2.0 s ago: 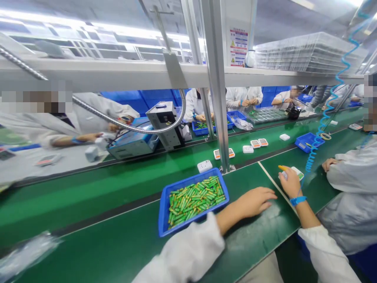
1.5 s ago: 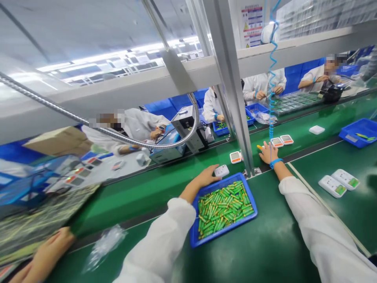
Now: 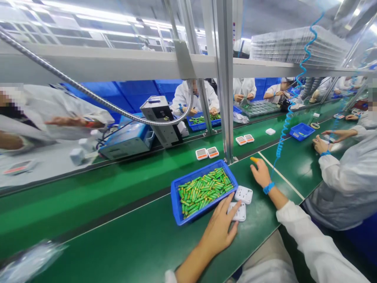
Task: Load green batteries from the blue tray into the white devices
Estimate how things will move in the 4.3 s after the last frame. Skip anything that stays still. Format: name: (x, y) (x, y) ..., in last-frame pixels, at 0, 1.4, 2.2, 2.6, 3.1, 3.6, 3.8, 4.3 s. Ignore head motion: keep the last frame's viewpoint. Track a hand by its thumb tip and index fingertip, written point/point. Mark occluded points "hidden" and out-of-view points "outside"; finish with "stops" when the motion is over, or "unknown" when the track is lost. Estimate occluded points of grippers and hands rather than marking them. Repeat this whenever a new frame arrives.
white device: (237, 211) (240, 217) (242, 225) (242, 226) (245, 222) stops
white device: (270, 131) (255, 151) hidden hidden (245, 184) stops
left hand: (232, 222)/(241, 201) (241, 246)/(244, 209) (247, 238)/(250, 212) (248, 238)/(250, 213) (247, 238)/(250, 216) (245, 235)/(247, 216) stops
right hand: (251, 168)/(248, 158) (253, 153)/(260, 145) (222, 173)/(223, 173) (221, 174)/(222, 175) (227, 178)/(227, 177) (255, 212)/(258, 217) (253, 210)/(254, 209) (253, 219)/(248, 213)

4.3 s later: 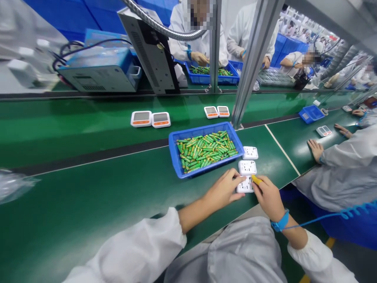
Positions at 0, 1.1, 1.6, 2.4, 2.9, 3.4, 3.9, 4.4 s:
left hand: (242, 195)/(246, 180) (244, 197)/(247, 180) (241, 196)/(246, 180) (243, 199)/(250, 177) (245, 200)/(248, 175) stops
right hand: (253, 184)/(248, 179) (226, 147)/(225, 146) (252, 192)/(248, 186) (237, 162)/(232, 160) (223, 146)/(221, 145) (255, 163)/(255, 162) (251, 169)/(246, 165) (229, 155)/(224, 156)

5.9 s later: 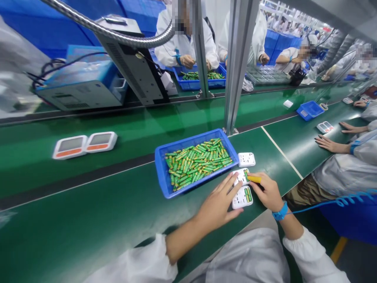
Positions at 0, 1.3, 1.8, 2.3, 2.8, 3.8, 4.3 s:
green battery: (246, 176) (245, 182) (242, 187) (247, 177) stops
left hand: (238, 210)/(243, 183) (243, 211)/(244, 181) (244, 198)/(240, 197) (241, 196)/(245, 182) (241, 197)/(244, 183) stops
right hand: (252, 183)/(246, 178) (247, 184)/(244, 181) (242, 190)/(241, 184) (247, 176)/(246, 180) (250, 183)/(243, 179) (249, 177)/(247, 174) (250, 178)/(246, 173)

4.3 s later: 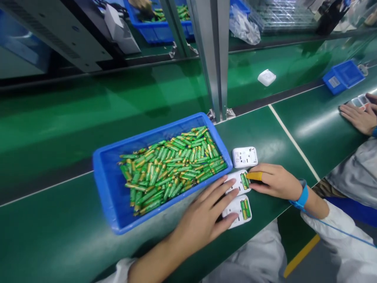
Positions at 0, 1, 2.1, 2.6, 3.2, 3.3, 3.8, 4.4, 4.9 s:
white device: (238, 183) (236, 199) (235, 198) (234, 198) (233, 200) (236, 200) (248, 213) (245, 237) (242, 232)
green battery: (247, 180) (245, 199) (245, 200) (243, 202) (242, 200) (245, 201) (263, 224) (266, 260) hidden
green battery: (244, 182) (228, 252) (228, 239) (227, 233) (231, 227) (235, 229) (268, 278) hidden hidden
left hand: (234, 213)/(239, 193) (238, 211)/(243, 193) (240, 204)/(244, 188) (241, 203)/(245, 187) (239, 199)/(242, 181) (241, 194)/(242, 173) (243, 194)/(246, 177) (241, 196)/(242, 182) (238, 193)/(239, 179)
right hand: (250, 187)/(245, 179) (251, 178)/(248, 177) (256, 174)/(247, 172) (256, 169)/(249, 173) (252, 179)/(252, 176) (251, 182)/(250, 174) (254, 183)/(247, 174) (254, 187)/(247, 176) (250, 187)/(245, 175)

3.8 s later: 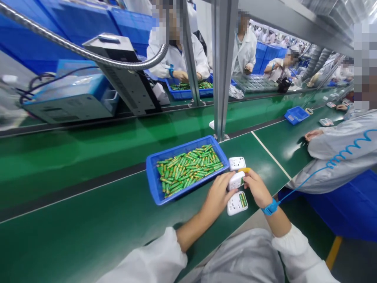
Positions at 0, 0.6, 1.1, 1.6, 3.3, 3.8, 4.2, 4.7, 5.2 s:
white device: (237, 203) (237, 203) (237, 203) (237, 203) (237, 203) (237, 203) (234, 207) (260, 165) (256, 159)
white device: (236, 181) (234, 179) (233, 178) (235, 179) (259, 165) (260, 158) (257, 151) stops
white device: (213, 124) (213, 124) (213, 124) (213, 124) hidden hidden hidden (234, 224) (217, 207)
green battery: (243, 181) (241, 179) hidden hidden (266, 165) (267, 160) (264, 153) stops
green battery: (242, 182) (240, 180) hidden hidden (263, 165) (263, 159) (262, 152) stops
right hand: (242, 178)/(238, 174) (241, 175)/(237, 171) (238, 176)/(236, 172) (241, 179)/(237, 173) (263, 166)/(262, 159) (258, 164)/(263, 154) (237, 219)/(229, 200) (255, 167)/(255, 159) (220, 157)/(220, 156)

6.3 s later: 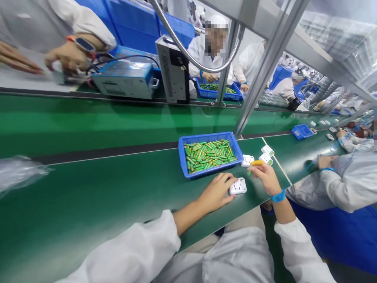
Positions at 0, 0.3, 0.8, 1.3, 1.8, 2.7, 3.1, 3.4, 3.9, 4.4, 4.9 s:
white device: (247, 160) (247, 160) (247, 160) (247, 160) (247, 160) (247, 160) (247, 160) (247, 160) (245, 175) (232, 192) (235, 186)
white device: (237, 186) (238, 186) (238, 185) (238, 185) (238, 186) (238, 183) (238, 183) (259, 175) (276, 155) (276, 155) hidden
green battery: (250, 171) (249, 182) (244, 182) (243, 182) (244, 183) (244, 180) (244, 179) (265, 178) (281, 159) hidden hidden
green battery: hidden hidden hidden hidden hidden (243, 179) (242, 179) (263, 177) (280, 158) hidden hidden
left hand: (233, 196)/(239, 182) (232, 196)/(238, 182) (232, 196)/(238, 181) (233, 196)/(238, 180) (236, 198)/(239, 181) (232, 197)/(237, 179) (232, 195)/(238, 179) (237, 191)/(246, 175) (251, 197)/(254, 184) (226, 199)/(233, 190) (233, 196)/(235, 186)
right hand: (251, 167)/(250, 164) (249, 177)/(250, 175) (245, 181)/(243, 181) (245, 181)/(240, 179) (222, 156)/(219, 156) (244, 189)/(241, 186) (244, 191)/(240, 184) (255, 183)/(255, 173) (251, 151)/(249, 148) (229, 145)/(226, 146) (245, 184)/(243, 184)

